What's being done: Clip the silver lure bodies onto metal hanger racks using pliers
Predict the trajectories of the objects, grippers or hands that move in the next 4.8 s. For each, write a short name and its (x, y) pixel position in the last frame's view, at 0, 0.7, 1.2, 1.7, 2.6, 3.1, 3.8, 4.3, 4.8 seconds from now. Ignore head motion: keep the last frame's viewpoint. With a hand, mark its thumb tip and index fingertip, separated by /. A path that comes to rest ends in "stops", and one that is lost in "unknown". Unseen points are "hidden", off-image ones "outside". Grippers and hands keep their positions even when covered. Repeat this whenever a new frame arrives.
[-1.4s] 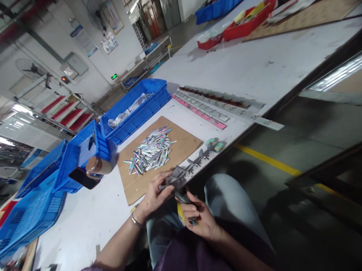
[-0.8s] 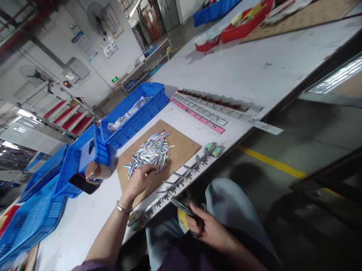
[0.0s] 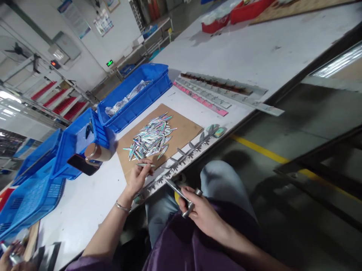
metal T-handle wrench: (181, 193) (178, 190) (176, 189) (173, 186) (178, 193) (166, 197) (170, 198) (167, 197) (166, 195)
silver lure body: (145, 165) (155, 174) stops
silver lure body: hidden hidden hidden hidden (132, 160) (140, 178) (144, 180) stops
left hand: (150, 164)/(151, 163) (162, 176)/(163, 176) (161, 176)/(163, 176) (161, 176)/(162, 176) (139, 165)/(134, 160) (146, 178)/(148, 178) (151, 181)/(153, 183) stops
right hand: (181, 189)/(182, 194) (174, 188)/(172, 188) (175, 188)/(174, 187) (177, 192)/(173, 186) (178, 190)/(180, 194) (165, 201)/(163, 194) (173, 196)/(167, 198) (170, 192)/(164, 196) (166, 195)/(166, 189)

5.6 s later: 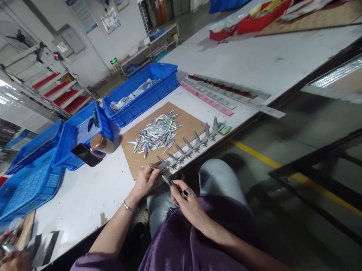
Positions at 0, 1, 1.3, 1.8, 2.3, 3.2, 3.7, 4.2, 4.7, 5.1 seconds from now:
metal T-handle wrench: (175, 186) (172, 187) (172, 186) (176, 187) (169, 190) (169, 193) (166, 191) (168, 191) (167, 191) (170, 193)
silver lure body: hidden hidden hidden (139, 152) (137, 172) (149, 175) (149, 174) (149, 175) (149, 178) (149, 178)
left hand: (159, 170)/(159, 173) (162, 173)/(161, 173) (160, 174)/(161, 169) (142, 157)/(141, 158) (146, 170)/(145, 171) (156, 178)/(155, 177) (155, 177)/(155, 178) (155, 177)/(156, 179) (135, 152)/(137, 153) (135, 157)/(136, 156)
right hand: (169, 185)/(170, 185) (170, 191)/(168, 184) (176, 182)/(177, 187) (178, 184)/(178, 188) (172, 185)/(172, 191) (170, 185)/(167, 192) (167, 192)/(167, 186) (166, 189)/(167, 191) (168, 187)/(172, 191) (169, 192)/(170, 195)

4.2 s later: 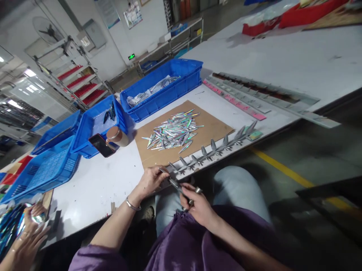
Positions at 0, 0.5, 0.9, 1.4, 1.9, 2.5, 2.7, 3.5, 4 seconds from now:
metal T-handle wrench: (180, 190) (179, 189) (184, 193) (171, 197) (169, 191) (169, 195) (172, 192) (169, 192) (173, 191)
silver lure body: hidden (147, 139) (149, 144) (148, 174) (150, 179) (155, 177) stops
left hand: (170, 174)/(169, 176) (149, 146)/(150, 148) (148, 151)/(150, 151) (152, 175)/(153, 174) (157, 179)/(159, 179) (161, 180)/(161, 181) (161, 180)/(161, 181) (160, 179)/(161, 180) (162, 181)/(161, 177)
right hand: (179, 188)/(180, 190) (181, 186)/(184, 190) (183, 191)/(183, 194) (172, 192)/(173, 196) (171, 200)/(168, 190) (173, 189)/(166, 196) (172, 197)/(170, 191) (176, 199)/(168, 189) (173, 193)/(171, 190)

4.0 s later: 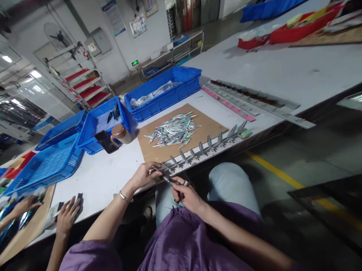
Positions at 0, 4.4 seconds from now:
metal T-handle wrench: (173, 183) (283, 117)
metal hanger rack with green ends: (260, 104) (223, 102)
left hand: (163, 173)/(162, 169) (166, 153)/(163, 146)
right hand: (172, 183)/(170, 182) (282, 122)/(268, 116)

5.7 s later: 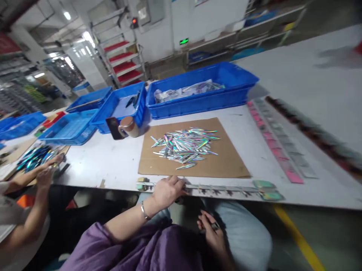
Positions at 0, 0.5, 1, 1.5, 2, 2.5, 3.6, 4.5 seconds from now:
metal T-handle wrench: (210, 223) (210, 224) (212, 221) (253, 217) (265, 210) (249, 194) (262, 203) (258, 198)
metal hanger rack with green ends: (208, 190) (208, 186) (208, 186) (208, 186) (208, 186) (217, 186) (242, 190) (251, 191)
silver lure body: hidden hidden (154, 152) (152, 148) (253, 165) (259, 170) (263, 173) (262, 178)
left hand: (186, 194)/(183, 183) (156, 154)/(158, 155) (150, 153)/(150, 153) (160, 149)/(156, 150) (255, 171)/(249, 172) (259, 174)/(255, 176) (265, 179)/(259, 182) (261, 183)/(258, 184)
right hand: (201, 213)/(200, 211) (200, 214)/(200, 212) (205, 214)/(203, 210) (253, 217)/(247, 207) (272, 211)/(255, 202) (253, 208)/(248, 191) (284, 205)/(260, 201) (270, 216)/(256, 197)

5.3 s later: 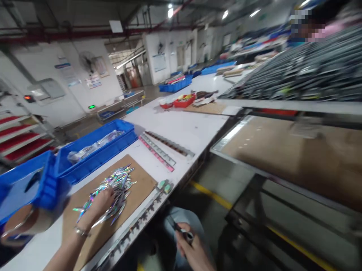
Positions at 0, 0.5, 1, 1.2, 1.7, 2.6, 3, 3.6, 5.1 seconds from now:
metal T-handle wrench: (181, 230) (179, 232) (170, 221) (167, 217) (168, 218) (169, 221) (165, 225) (159, 232) (158, 226)
metal hanger rack with green ends: (138, 226) (138, 226) (138, 226) (130, 221) (135, 221) (135, 232) (134, 233) (132, 231) (135, 229)
silver lure body: hidden (115, 189) (143, 193) (145, 192) (151, 192) (147, 199) (145, 202) stops
silver lure body: hidden hidden hidden hidden hidden hidden (115, 195) (138, 204) (145, 212)
left hand: (112, 194)/(113, 196) (120, 191)/(120, 189) (149, 196)/(150, 198) (150, 197)/(151, 199) (155, 198)/(156, 201) (147, 203)/(148, 199) (112, 198)/(113, 204) (144, 205)/(145, 208) (150, 211)/(150, 213)

